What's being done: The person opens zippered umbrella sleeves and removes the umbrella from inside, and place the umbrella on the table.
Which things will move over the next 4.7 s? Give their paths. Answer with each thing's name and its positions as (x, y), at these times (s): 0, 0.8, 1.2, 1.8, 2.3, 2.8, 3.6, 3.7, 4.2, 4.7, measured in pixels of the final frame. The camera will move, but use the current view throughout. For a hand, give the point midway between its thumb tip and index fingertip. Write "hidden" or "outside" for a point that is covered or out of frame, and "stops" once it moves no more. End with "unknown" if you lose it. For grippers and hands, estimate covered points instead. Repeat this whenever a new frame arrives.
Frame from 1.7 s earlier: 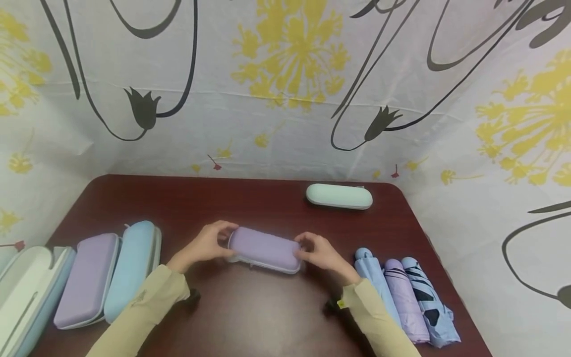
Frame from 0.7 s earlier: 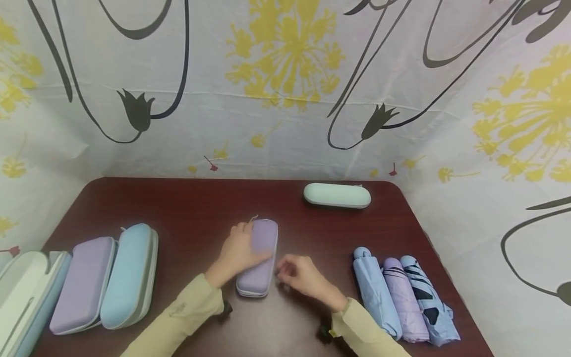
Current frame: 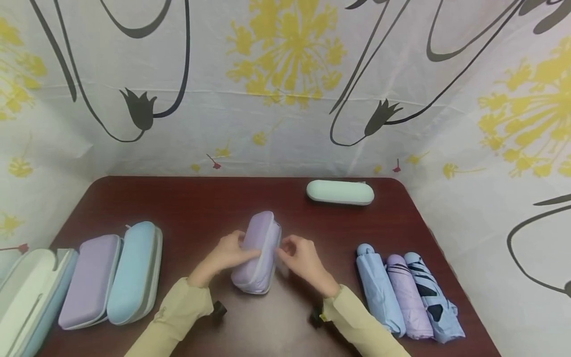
lavender zippered umbrella case: (257, 253) (249, 252) (248, 252) (229, 257) (205, 258) (187, 263) (184, 260) stops
lavender folded umbrella: hidden (258, 255) (262, 253) (288, 253) (325, 269) (343, 275) (346, 280) stops
left hand: (257, 244) (245, 249) (243, 253) (222, 255) (202, 255) (188, 266) (187, 262) (187, 261) (194, 248) (248, 228)
right hand: (283, 249) (261, 245) (261, 239) (293, 238) (330, 251) (347, 258) (350, 263) (351, 263) (352, 258) (358, 235)

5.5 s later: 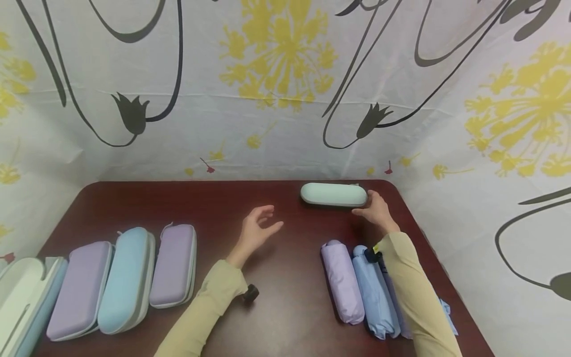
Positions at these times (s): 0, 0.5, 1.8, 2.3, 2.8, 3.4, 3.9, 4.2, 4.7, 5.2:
mint green zippered umbrella case: (334, 194) (333, 194) (305, 202) (284, 206) (278, 209) (264, 226) (263, 248) (263, 254) (264, 256) (267, 258)
left hand: (282, 215) (293, 209) (274, 210) (260, 209) (254, 211) (238, 227) (233, 252) (234, 255) (240, 256) (245, 259)
right hand: (367, 201) (362, 196) (336, 202) (314, 206) (309, 209) (298, 226) (298, 246) (296, 252) (300, 238) (302, 242)

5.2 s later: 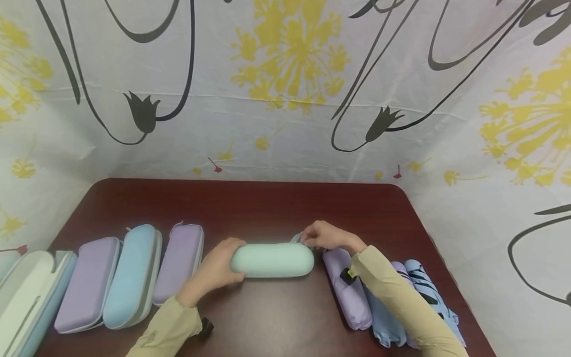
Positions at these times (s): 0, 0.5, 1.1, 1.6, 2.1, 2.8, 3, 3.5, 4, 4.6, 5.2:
left hand: (251, 260) (250, 259) (250, 259) (250, 261) (248, 262) (244, 261) (244, 261) (245, 260) (244, 265) (244, 272) (256, 280)
right hand: (308, 245) (309, 247) (308, 246) (309, 246) (309, 249) (320, 259) (321, 264) (316, 269) (306, 259) (299, 259) (290, 268)

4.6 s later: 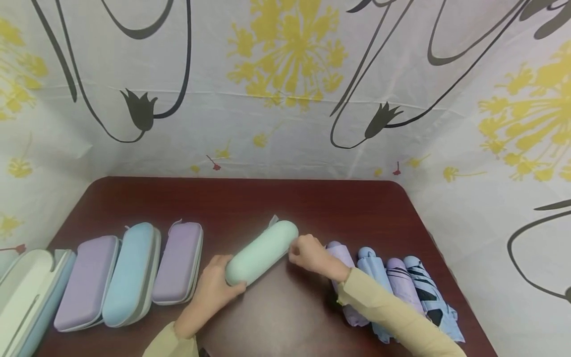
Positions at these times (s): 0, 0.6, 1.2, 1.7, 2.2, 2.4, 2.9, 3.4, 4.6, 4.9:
mint green zippered umbrella case: (261, 254) (264, 255) (267, 254) (272, 253) (274, 255) (273, 256) (271, 259) (273, 262) stops
left hand: (244, 270) (256, 278) (263, 276) (275, 276) (266, 224) (273, 220) (273, 233) (264, 239) (258, 242) (256, 243)
right hand: (298, 256) (289, 265) (291, 270) (299, 276) (301, 274) (300, 274) (298, 274) (308, 280) (320, 280) (321, 285)

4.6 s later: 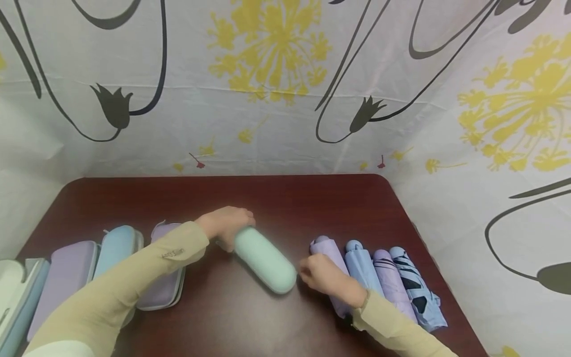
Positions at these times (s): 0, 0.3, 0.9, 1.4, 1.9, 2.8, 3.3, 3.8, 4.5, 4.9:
mint green zippered umbrella case: (264, 259) (264, 260) (263, 255) (258, 252) (258, 252) (256, 251) (256, 253) (255, 253) (255, 263) (250, 264)
left hand: (246, 240) (244, 242) (239, 251) (235, 255) (235, 257) (232, 254) (231, 256) (232, 253) (260, 231) (264, 226)
right hand: (309, 275) (311, 280) (305, 280) (307, 266) (301, 271) (270, 274) (258, 277) (288, 249) (274, 287) (268, 289)

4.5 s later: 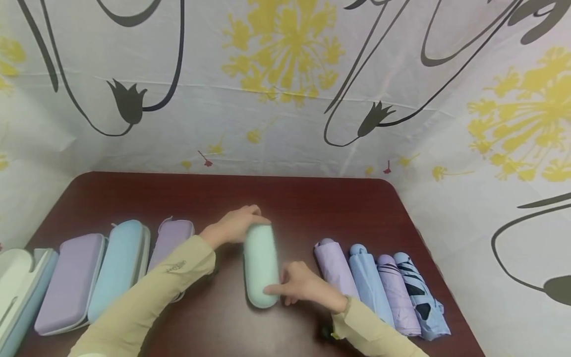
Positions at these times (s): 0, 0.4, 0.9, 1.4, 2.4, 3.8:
mint green zippered umbrella case: (260, 263) (256, 263) (253, 262) (247, 260) (249, 259) (214, 269)
mint green folded umbrella: hidden hidden hidden (259, 262) (264, 262) (306, 276)
left hand: (266, 231) (270, 226) (262, 236) (245, 241) (248, 242) (221, 250)
right hand: (279, 287) (273, 289) (280, 278) (271, 258) (265, 253) (307, 267)

